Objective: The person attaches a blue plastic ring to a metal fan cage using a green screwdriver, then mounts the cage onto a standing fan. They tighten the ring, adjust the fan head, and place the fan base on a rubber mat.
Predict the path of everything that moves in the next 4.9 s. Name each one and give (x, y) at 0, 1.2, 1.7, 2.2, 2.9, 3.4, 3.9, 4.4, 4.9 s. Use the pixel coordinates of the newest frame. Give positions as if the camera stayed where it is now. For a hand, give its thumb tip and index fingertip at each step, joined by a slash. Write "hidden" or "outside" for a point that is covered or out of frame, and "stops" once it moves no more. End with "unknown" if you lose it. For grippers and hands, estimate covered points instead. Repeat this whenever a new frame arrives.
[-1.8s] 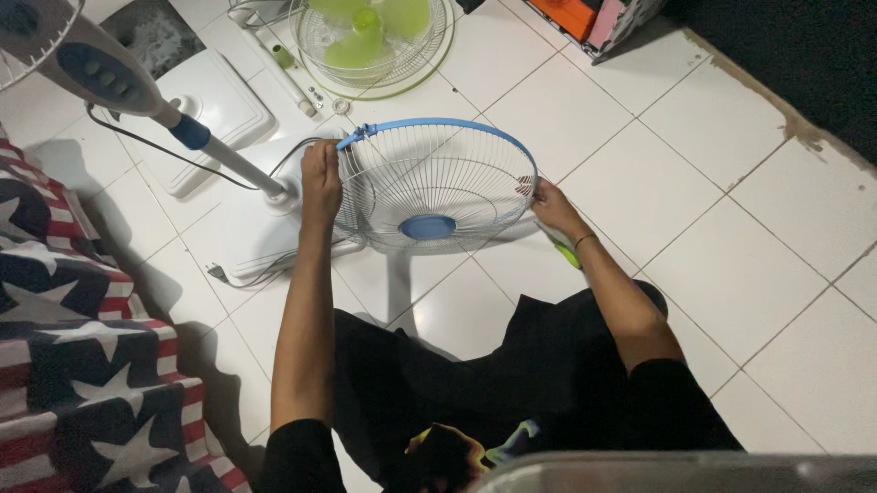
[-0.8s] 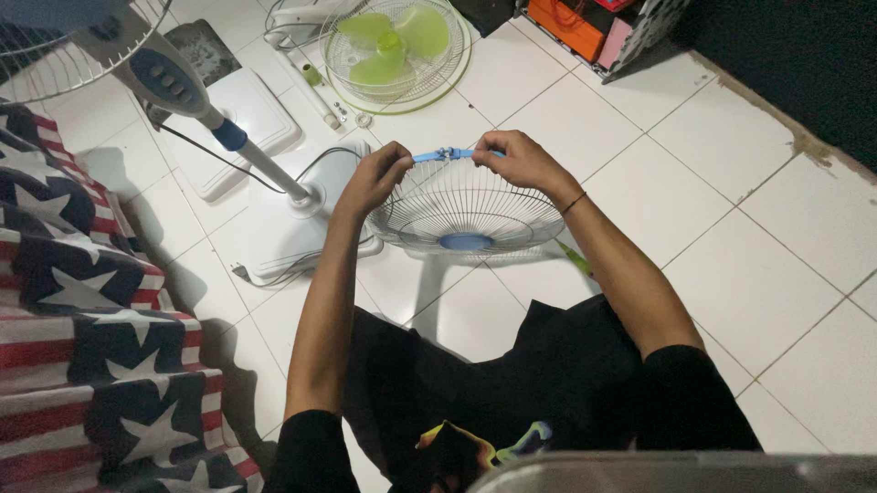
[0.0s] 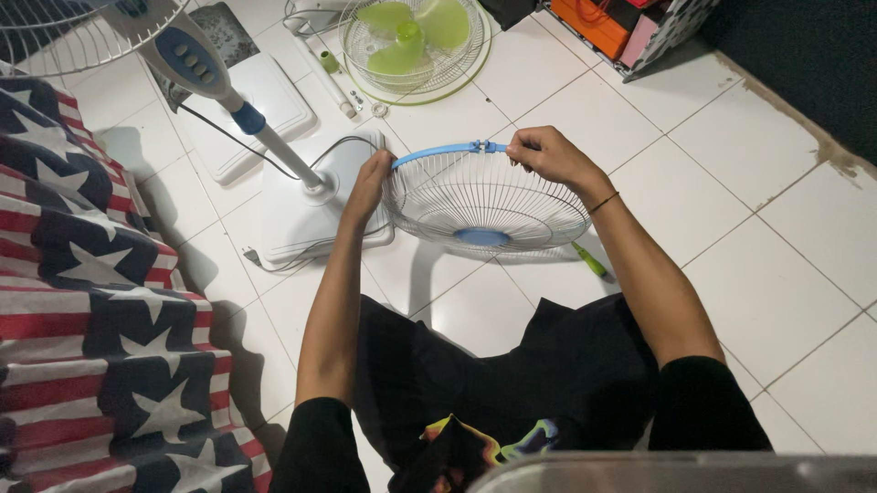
green screwdriver: (588, 259) hidden hidden hidden hidden (575, 245) (572, 198) (526, 185) (524, 184)
left hand: (387, 154)/(392, 171) (468, 137)/(464, 123) (477, 141)/(468, 125) (477, 141)/(468, 122) (466, 145)/(452, 113) (465, 145)/(454, 115) (475, 148)/(462, 117) stops
right hand: (507, 151)/(516, 166) (500, 141)/(506, 156) (497, 147)/(500, 164) (498, 158)/(490, 170) (518, 148)/(512, 157) (583, 252)/(590, 252) (568, 208)/(581, 209) (526, 201)/(537, 196) (525, 200)/(536, 195)

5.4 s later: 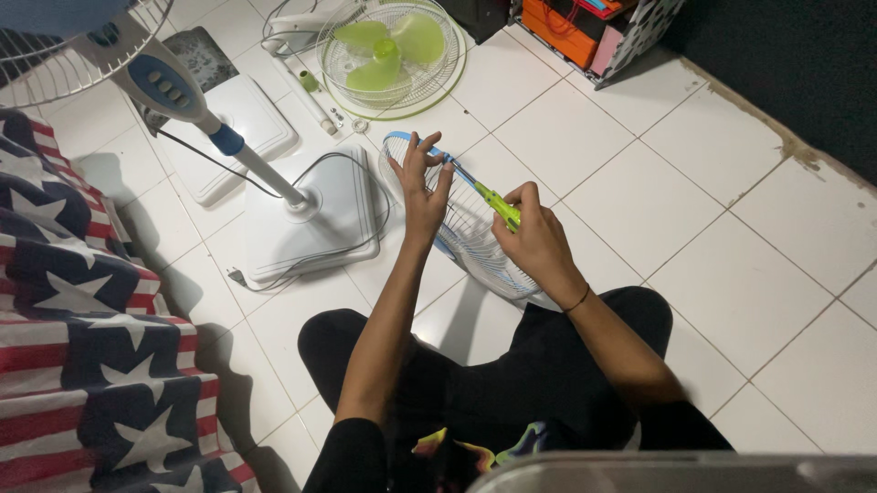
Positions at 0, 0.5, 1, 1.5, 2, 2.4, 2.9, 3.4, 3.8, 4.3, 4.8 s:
left hand: (451, 168)/(438, 140) (452, 168)/(441, 143) (454, 175)/(445, 162) (456, 177)/(446, 160) (455, 177)/(444, 155) (457, 177)/(446, 158) (455, 177)/(443, 148) (455, 176)/(441, 147) (454, 177)/(442, 152) (456, 177)/(443, 154) (458, 175)/(447, 165)
right hand: (496, 212)/(512, 199) (496, 210)/(513, 205) (487, 224)/(502, 221) (490, 220)/(505, 213) (489, 217)/(507, 213) (488, 217)/(509, 206) stops

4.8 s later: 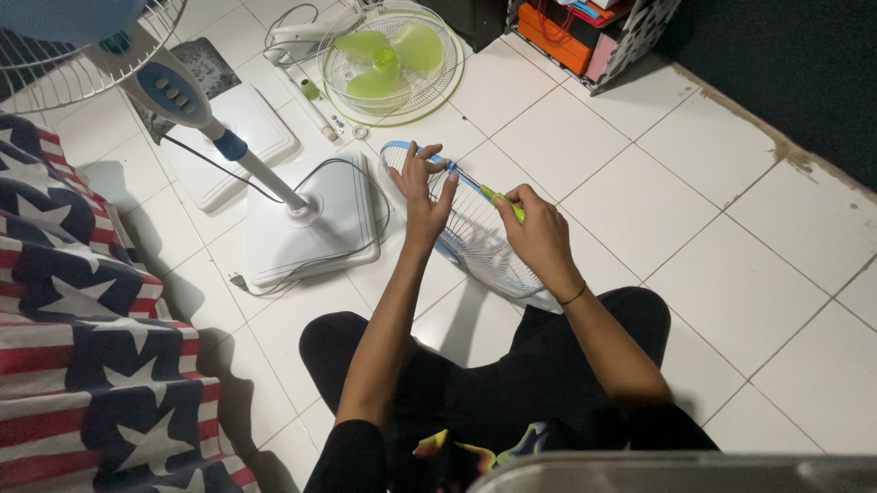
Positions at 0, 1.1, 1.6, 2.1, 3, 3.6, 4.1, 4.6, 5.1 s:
wire fan cage with blue ring: (467, 223) (467, 207) (462, 206) (455, 206) (431, 215) (391, 258) (161, 111) outside hidden
green screwdriver: (495, 197) (536, 158) (563, 144) (538, 261) (546, 257) stops
left hand: (457, 177)/(445, 167) (416, 165)/(400, 174) (396, 162)/(380, 180) (387, 161)/(374, 180) (373, 166)/(369, 193) (197, 239)/(231, 263) outside unknown
right hand: (495, 199)/(506, 203) (517, 180)/(539, 169) (562, 160)/(564, 160) (542, 269)/(548, 260) (515, 178)/(518, 173) (518, 154)/(533, 181) outside outside unknown

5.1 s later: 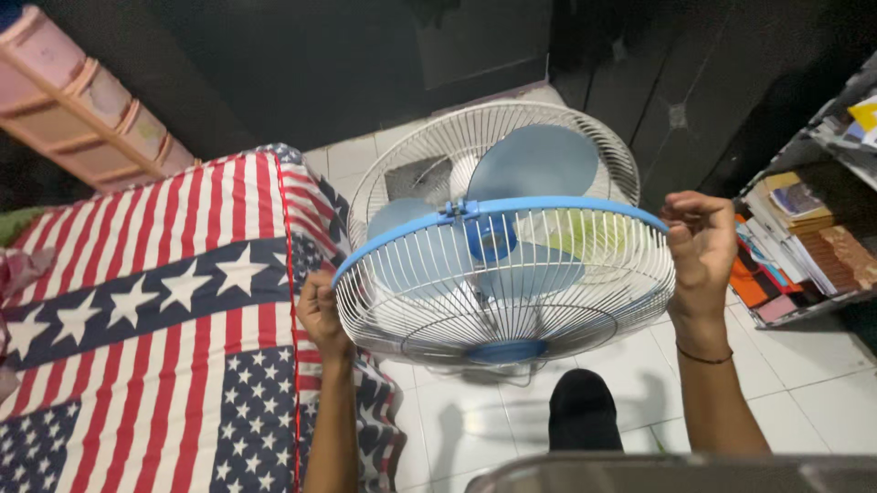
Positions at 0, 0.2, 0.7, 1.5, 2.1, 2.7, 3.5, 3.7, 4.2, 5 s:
wire fan cage with blue ring: (504, 283) (493, 275) (503, 229) (497, 211) (493, 217) (495, 220) (488, 217) (489, 218) (493, 219) (477, 223)
left hand: (324, 287)/(337, 296) (318, 271)/(331, 282) (333, 221)/(338, 200) (343, 204)/(350, 196) (344, 209)/(350, 207) (348, 215)/(352, 207) (345, 210)/(349, 206) (346, 211)/(350, 206) (344, 219)/(349, 218) (353, 258)/(349, 251)
right hand: (676, 230)/(680, 212) (658, 216)/(658, 183) (669, 160)/(650, 141) (637, 143)/(613, 144) (631, 159)/(609, 162) (635, 174)/(622, 166) (595, 159)/(591, 152) (602, 162)/(597, 155) (629, 173)/(619, 164) (642, 250)/(637, 237)

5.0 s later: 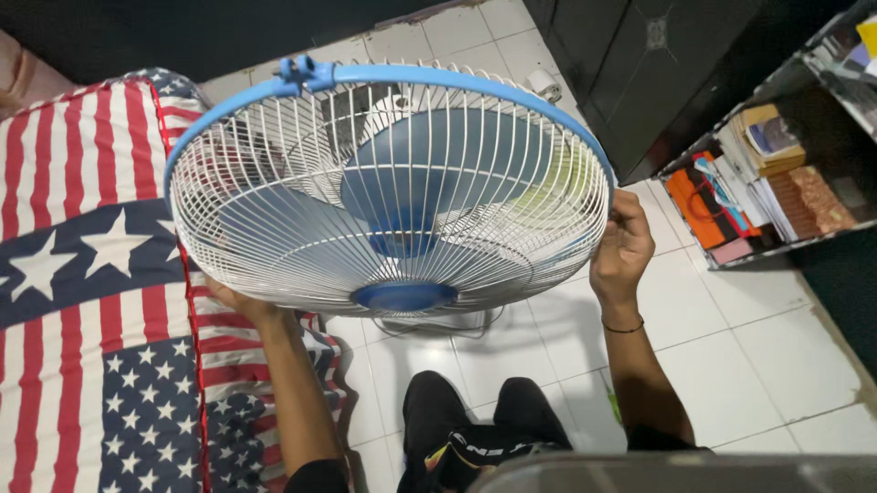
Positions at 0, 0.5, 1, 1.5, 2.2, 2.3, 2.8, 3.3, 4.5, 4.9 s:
wire fan cage with blue ring: (392, 192) (419, 149) (410, 139) (404, 132) (410, 125) (412, 126) (415, 126) (389, 127) (427, 140) (344, 133)
left hand: (233, 249)/(226, 239) (281, 303)/(279, 279) (285, 292)/(281, 274) (330, 294)/(327, 286) (384, 297)/(373, 288) (385, 296)/(372, 288) (387, 301)/(374, 284) (231, 278)/(239, 247) (218, 303)/(218, 258) (383, 350)/(368, 346)
right hand: (608, 218)/(601, 199) (579, 261)/(581, 244) (571, 253)/(584, 229) (546, 269)/(557, 256) (533, 266)/(535, 267) (522, 268)/(532, 276) (525, 268)/(537, 257) (608, 248)/(596, 224) (632, 284)/(597, 223) (634, 313)/(632, 291)

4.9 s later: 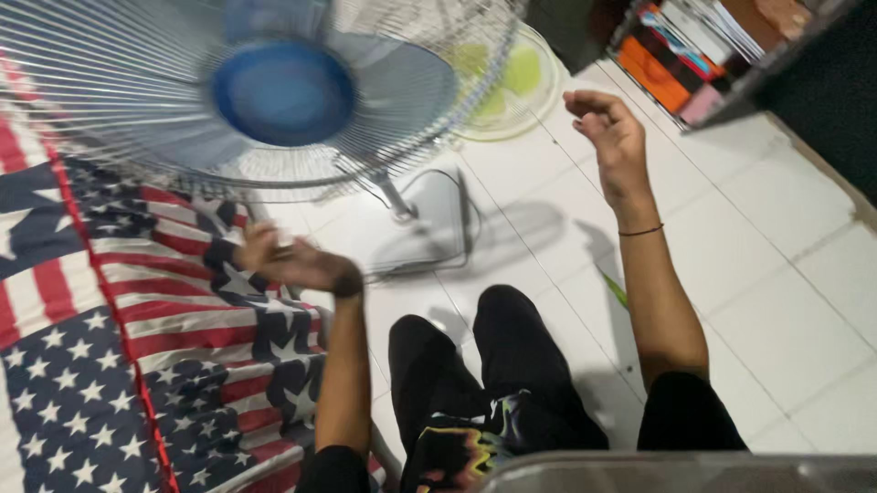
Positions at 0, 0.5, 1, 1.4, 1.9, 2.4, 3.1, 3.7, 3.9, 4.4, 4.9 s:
wire fan cage with blue ring: (267, 68) (267, 68) (267, 68) (267, 68) (267, 68) (267, 68) (267, 68) (271, 165) (284, 168) (305, 148) (299, 147)
green screwdriver: (612, 286) (612, 286) (622, 265) (627, 260) (596, 202) (526, 262) outside outside outside outside outside
left hand: (294, 228)/(272, 225) (580, 234)/(575, 234) (599, 229)/(596, 222) (595, 220)/(593, 214) (574, 185)/(571, 173) (524, 222)/(523, 192) (414, 79)/(389, 51) outside outside outside outside
right hand: (585, 115)/(579, 98) (635, 233)/(636, 232) (620, 270)/(625, 260) (626, 272)/(629, 268) (588, 227)/(594, 210) (518, 248)/(501, 233) outside outside outside outside outside

